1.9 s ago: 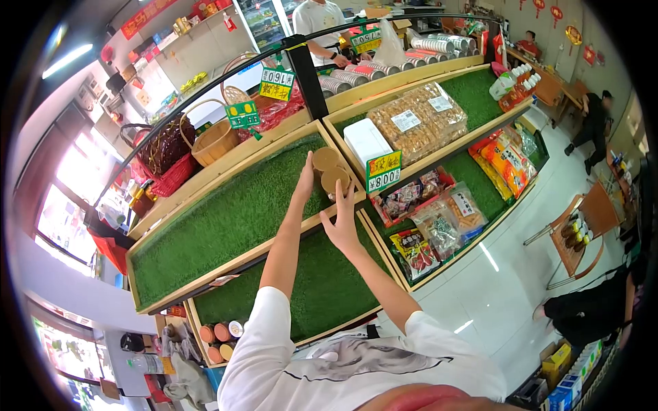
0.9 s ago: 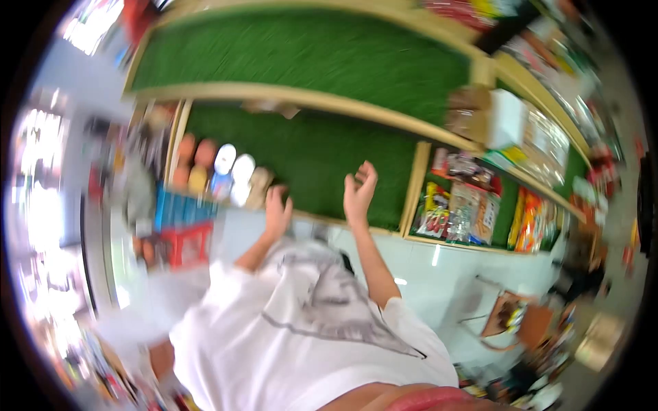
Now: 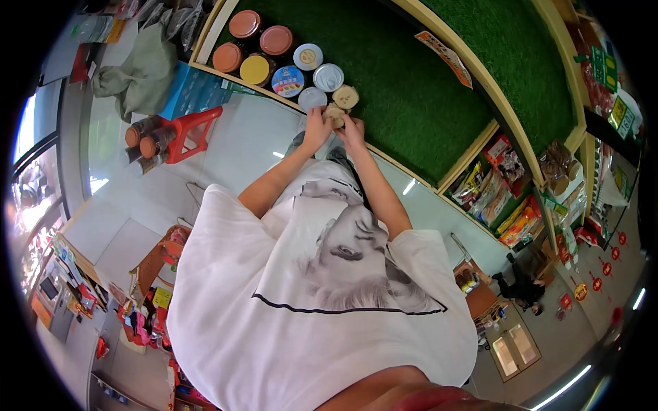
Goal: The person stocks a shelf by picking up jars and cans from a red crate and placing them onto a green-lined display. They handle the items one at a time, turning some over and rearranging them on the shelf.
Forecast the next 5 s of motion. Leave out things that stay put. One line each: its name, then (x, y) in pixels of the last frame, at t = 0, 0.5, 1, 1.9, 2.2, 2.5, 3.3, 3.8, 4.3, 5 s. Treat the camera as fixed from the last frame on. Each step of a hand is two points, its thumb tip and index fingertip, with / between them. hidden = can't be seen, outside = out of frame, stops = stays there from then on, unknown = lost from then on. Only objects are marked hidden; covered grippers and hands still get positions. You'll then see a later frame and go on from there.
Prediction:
jar with beige paper-wrapped lid: (334, 116) (350, 123) (371, 126) (467, 186) (529, 225) (569, 197) (561, 182) (552, 164) stops
left hand: (328, 117)/(326, 107) (347, 128)/(345, 112) (349, 127)/(346, 114) (434, 188)/(457, 161) (495, 211)/(530, 195) (546, 187)/(569, 178) (545, 173)/(555, 161) (540, 168)/(554, 157) (542, 176)/(562, 158) (363, 117)/(362, 102)
right hand: (342, 113)/(342, 115) (342, 119)/(354, 121) (358, 122)/(373, 124) (452, 178)/(467, 180) (517, 211)/(531, 218) (569, 191)/(573, 201) (550, 187)/(563, 198) (537, 182)/(549, 190) (533, 180)/(542, 187) (425, 124)/(431, 122)

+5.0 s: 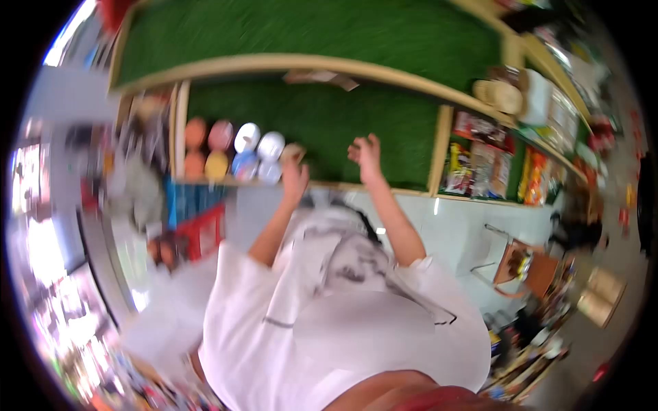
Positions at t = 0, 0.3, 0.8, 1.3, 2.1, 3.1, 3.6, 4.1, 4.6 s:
jar with beige paper-wrapped lid: (293, 154) (293, 154) (301, 152) (336, 152) (520, 80) (501, 65) (509, 72) stops
left hand: (305, 165)/(298, 153) (285, 172)/(278, 163) (300, 167)/(296, 157) (333, 169)/(324, 154) (523, 96)/(530, 75) (500, 75)/(494, 57) (497, 78)/(493, 62) (494, 80)/(490, 65) (340, 166)/(340, 159)
right hand: (358, 140)/(368, 135) (302, 160)/(308, 155) (294, 153)/(311, 146) (335, 160)/(351, 146) (516, 90)/(535, 82) (504, 76)/(520, 72) (520, 91)/(536, 89) (509, 105)/(532, 94) (365, 142)/(371, 126)

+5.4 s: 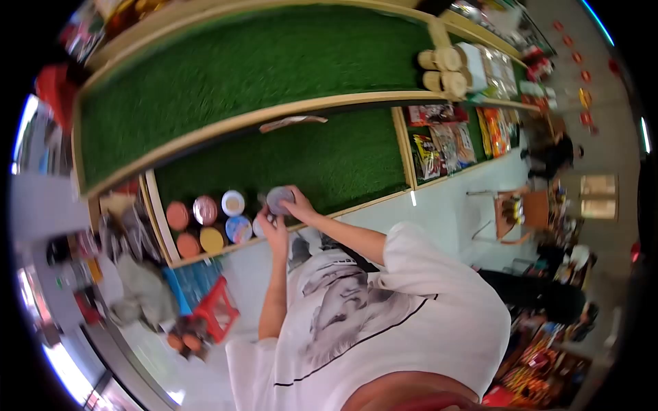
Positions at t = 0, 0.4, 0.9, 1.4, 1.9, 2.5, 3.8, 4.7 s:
red can with pale plastic lid: (278, 200) (397, 157) (434, 66) (423, 71) stops
clear can with pale plastic lid: (259, 227) (259, 227) (259, 227) (259, 227) (259, 227) (276, 218) (416, 27) (414, 41)
left hand: (279, 215)/(266, 206) (378, 190)/(378, 163) (433, 74)/(431, 50) (425, 71)/(420, 50) (281, 240)/(271, 239) (280, 234)/(267, 227) (430, 30)/(414, 19) (429, 44)/(400, 32)
right hand: (281, 201)/(284, 188) (396, 173)/(410, 151) (433, 81)/(447, 73) (426, 104)/(443, 95) (304, 198)/(303, 195) (276, 217)/(275, 207) (436, 39)/(435, 38) (471, 46)/(463, 42)

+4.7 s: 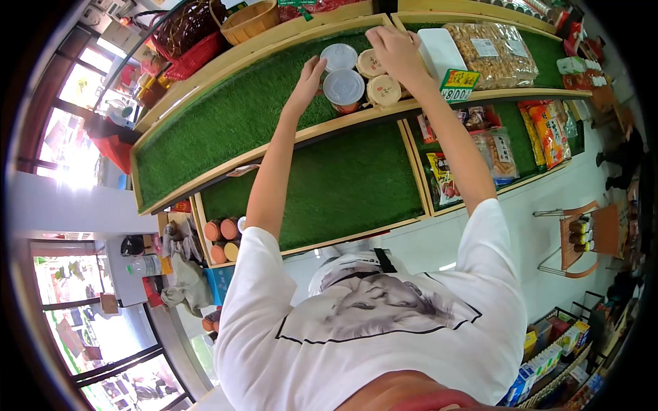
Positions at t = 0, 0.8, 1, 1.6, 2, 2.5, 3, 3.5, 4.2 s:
silver-lidded jar of beige powder: (243, 224) (243, 224) (243, 224) (246, 224) (273, 223) (279, 102) (300, 74) (301, 89) (307, 105)
left hand: (328, 62)/(316, 58) (286, 228)/(281, 222) (276, 260)/(269, 256) (247, 233)/(238, 227) (280, 253)/(259, 229) (275, 120)/(261, 90) (290, 75)/(286, 56) (289, 89)/(293, 79) (248, 157)/(243, 141)
right hand: (371, 36)/(371, 36) (314, 185)/(312, 181) (293, 224)/(296, 221) (245, 219)/(249, 213) (275, 240)/(288, 220) (270, 121)/(303, 92) (286, 105)/(313, 84) (280, 130)/(312, 102) (299, 182)/(312, 165)

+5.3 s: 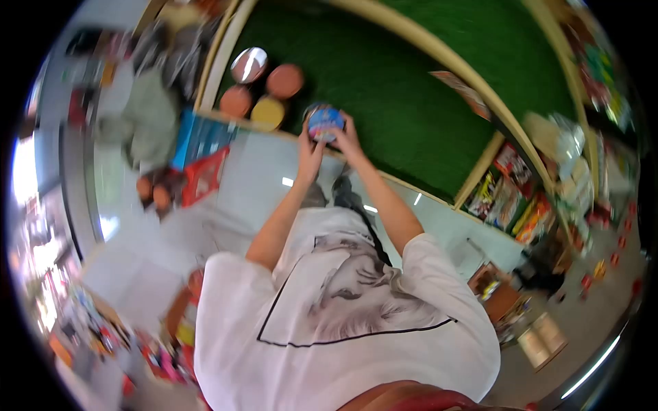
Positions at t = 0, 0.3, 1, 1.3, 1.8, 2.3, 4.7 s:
blue-lidded jar of nuts: (325, 123) (418, 138) (576, 96) (559, 97) (565, 104) (560, 106) (560, 106)
left hand: (323, 140)/(305, 121) (413, 186)/(411, 146) (590, 122)/(591, 101) (570, 110)/(566, 92) (568, 114)/(561, 91) (600, 166)/(606, 150) unknown
right hand: (328, 126)/(339, 111) (430, 170)/(454, 150) (591, 141)/(588, 137) (576, 136)/(576, 139) (580, 157)/(588, 160) (556, 366)/(560, 369) unknown

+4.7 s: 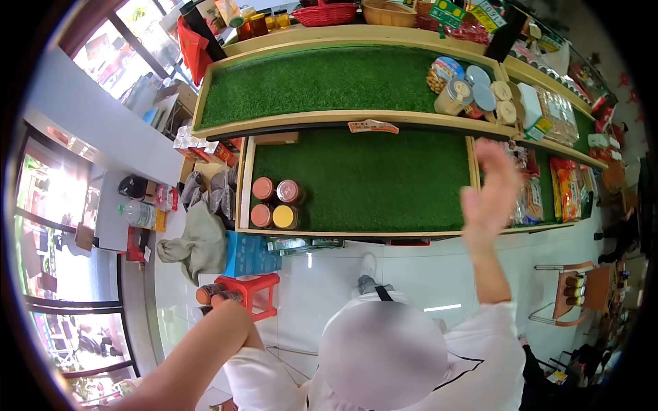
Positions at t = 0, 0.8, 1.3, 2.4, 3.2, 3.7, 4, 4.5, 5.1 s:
yellow-lidded jar: (285, 217) (285, 217) (287, 216) (387, 298) (432, 315) (445, 244) (422, 126) (432, 82) (427, 84)

